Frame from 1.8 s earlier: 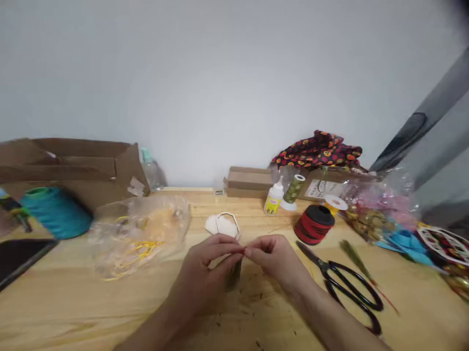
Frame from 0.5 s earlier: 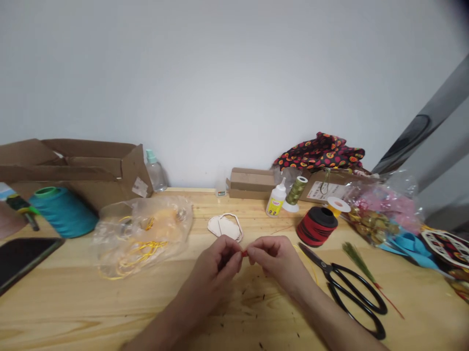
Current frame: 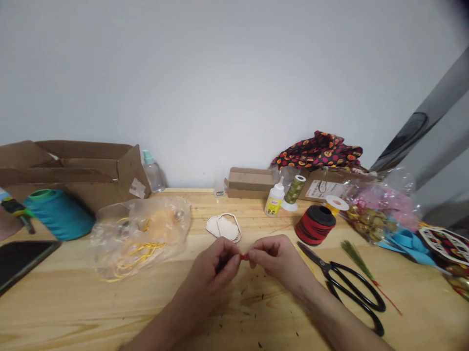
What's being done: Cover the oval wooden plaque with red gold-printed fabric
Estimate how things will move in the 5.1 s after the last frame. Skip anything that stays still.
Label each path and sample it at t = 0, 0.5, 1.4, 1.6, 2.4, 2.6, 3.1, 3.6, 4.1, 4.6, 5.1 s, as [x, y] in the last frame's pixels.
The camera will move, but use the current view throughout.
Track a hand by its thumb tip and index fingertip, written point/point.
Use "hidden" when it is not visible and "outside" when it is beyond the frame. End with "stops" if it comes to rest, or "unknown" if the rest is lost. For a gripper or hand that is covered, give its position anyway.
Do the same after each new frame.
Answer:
green tassel with red cord: [243, 257] [243, 257] [239, 256] [239, 256] [241, 258] [243, 260] [243, 259] [244, 258] [246, 267] [241, 257] [233, 262]
left hand: [238, 256]/[239, 263] [238, 257]/[237, 264] [238, 252]/[234, 261] [237, 252]/[234, 260] [239, 255]/[235, 263] [241, 258]/[237, 264] [240, 254]/[238, 263] [243, 253]/[245, 261] [245, 262]/[241, 276] [238, 252]/[238, 266] [233, 245]/[243, 249]
right hand: [248, 254]/[245, 265] [248, 258]/[246, 263] [244, 256]/[243, 259] [244, 254]/[245, 260] [247, 260]/[249, 266] [254, 263]/[252, 268] [249, 262]/[247, 265] [252, 261]/[248, 267] [258, 270]/[252, 276] [256, 243]/[249, 261] [248, 250]/[244, 261]

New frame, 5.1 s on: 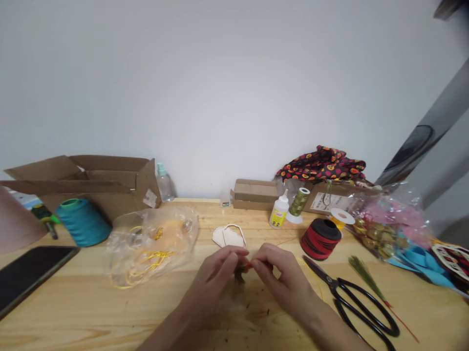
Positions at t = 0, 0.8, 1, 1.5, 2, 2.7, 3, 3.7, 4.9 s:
green tassel with red cord: [240, 273] [245, 265] [245, 258] [224, 271] [227, 254] [355, 266] stops
thin oval wooden frame: [234, 237] [234, 237] [234, 237] [234, 237] [234, 237] [234, 237] [234, 237] [234, 237] [220, 254]
oval wooden plaque: [227, 238] [227, 238] [227, 238] [227, 238] [227, 238] [227, 238] [227, 238] [227, 238] [222, 256]
left hand: [239, 255]/[249, 261] [247, 265]/[245, 288] [239, 261]/[246, 264] [244, 254]/[247, 269] [226, 243]/[229, 222] [230, 262]/[233, 243] [233, 266]/[236, 249] [221, 258]/[230, 250] [214, 252]/[218, 241]
right hand: [254, 261]/[250, 273] [247, 262]/[249, 271] [257, 251]/[255, 261] [246, 235]/[245, 243] [251, 242]/[247, 245] outside unknown

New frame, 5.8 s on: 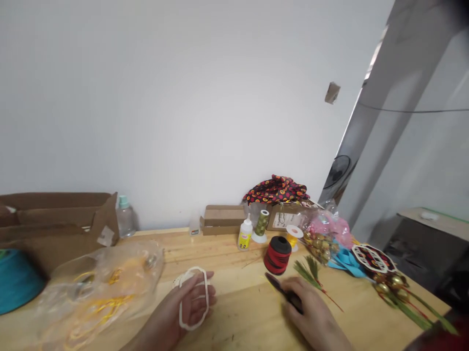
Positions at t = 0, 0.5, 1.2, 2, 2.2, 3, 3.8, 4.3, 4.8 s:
thin oval wooden frame: [193, 297] [197, 300] [193, 299] [186, 294] [191, 301] [196, 302] [209, 284] [207, 278] [194, 316]
large black scissors: [290, 296] [290, 296] [294, 287] [236, 277] [230, 281] [226, 287] [239, 274] [235, 278] [234, 285]
red cord spool with black top: [277, 255] [277, 244] stops
left hand: [203, 272]/[210, 271] [200, 268]/[213, 272] [193, 266]/[209, 266] [180, 261]/[204, 268] [186, 265]/[206, 278] [192, 267]/[213, 272] [201, 285]/[216, 272] [210, 297]/[208, 259] [195, 272]/[217, 303]
right hand: [288, 299]/[276, 288] [276, 255]/[281, 243] [294, 296]/[288, 274] [221, 290]/[222, 260] [220, 287]/[220, 269] [224, 287]/[217, 276] [220, 279]/[224, 264] [217, 280]/[222, 266] [213, 289]/[218, 270]

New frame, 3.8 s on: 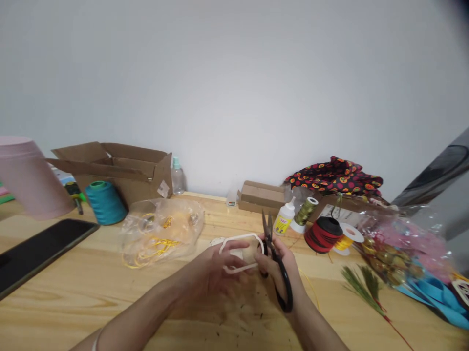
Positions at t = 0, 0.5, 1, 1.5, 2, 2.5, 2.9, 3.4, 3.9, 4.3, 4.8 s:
thin oval wooden frame: [241, 253] [241, 248] [226, 278] [250, 242] [242, 250] [239, 279] [230, 285] [220, 264] [220, 265] [219, 267] [216, 263]
large black scissors: [273, 255] [270, 259] [268, 264] [278, 260] [274, 258] [281, 265] [272, 271] [265, 259] [266, 261] [263, 266] [268, 260]
left hand: [235, 253]/[249, 245] [242, 268]/[243, 230] [229, 238]/[248, 276] [244, 267]/[237, 225] [243, 265]/[244, 230] [229, 242]/[252, 275] [235, 249]/[262, 289] [225, 233]/[253, 253] [227, 236]/[250, 262] [228, 240]/[246, 268] [224, 235]/[247, 254]
right hand: [253, 253]/[258, 240] [251, 254]/[257, 241] [246, 262]/[252, 244] [258, 253]/[261, 238] [257, 255]/[258, 241] [258, 266]/[257, 249] [250, 272]/[250, 256] [260, 264]/[255, 247] [266, 261]/[256, 248] [264, 268]/[254, 254] [262, 257]/[259, 245]

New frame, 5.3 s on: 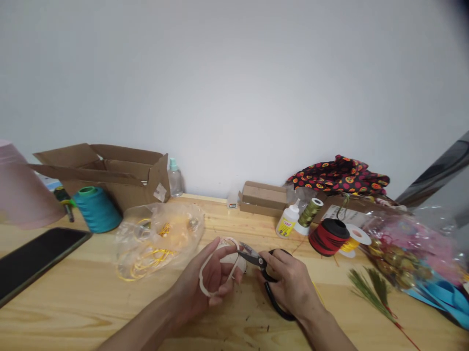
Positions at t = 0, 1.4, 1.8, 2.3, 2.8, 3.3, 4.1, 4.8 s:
thin oval wooden frame: [220, 268] [220, 268] [220, 270] [237, 281] [236, 255] [222, 253] [211, 247] [213, 250]
large black scissors: [267, 272] [268, 278] [280, 273] [275, 267] [270, 265] [275, 266] [266, 272] [264, 278]
left hand: [224, 240]/[243, 251] [223, 239]/[239, 253] [223, 239]/[244, 254] [231, 246]/[261, 280] [255, 272]/[256, 291] [244, 270]/[240, 284] [234, 254]/[229, 271] [233, 258]/[229, 277]
right hand: [264, 268]/[257, 258] [262, 272]/[263, 282] [265, 265]/[265, 260] [256, 268]/[260, 251] [251, 263]/[255, 250] [256, 265]/[259, 248] [259, 276]/[257, 259] [258, 279]/[253, 264]

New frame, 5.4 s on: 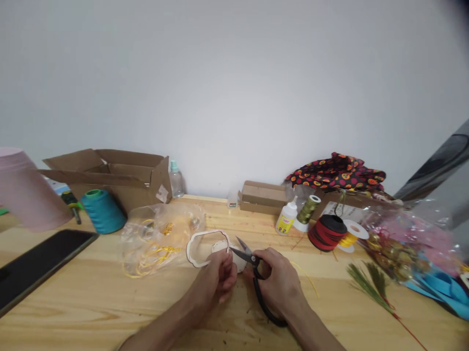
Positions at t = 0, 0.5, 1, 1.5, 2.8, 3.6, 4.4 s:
thin oval wooden frame: [208, 249] [211, 247] [212, 247] [215, 265] [225, 270] [213, 253] [210, 251]
large black scissors: [259, 271] [260, 272] [260, 272] [268, 256] [267, 259] [264, 271] [261, 268]
left hand: [231, 250]/[229, 271] [231, 252]/[229, 272] [231, 252]/[230, 272] [235, 263]/[231, 286] [245, 267]/[236, 297] [236, 256]/[233, 274] [240, 260]/[234, 289]
right hand: [253, 271]/[250, 259] [254, 275]/[249, 260] [255, 275]/[249, 260] [258, 259]/[257, 249] [258, 258]/[256, 249] [260, 270]/[254, 262] [262, 264]/[254, 256]

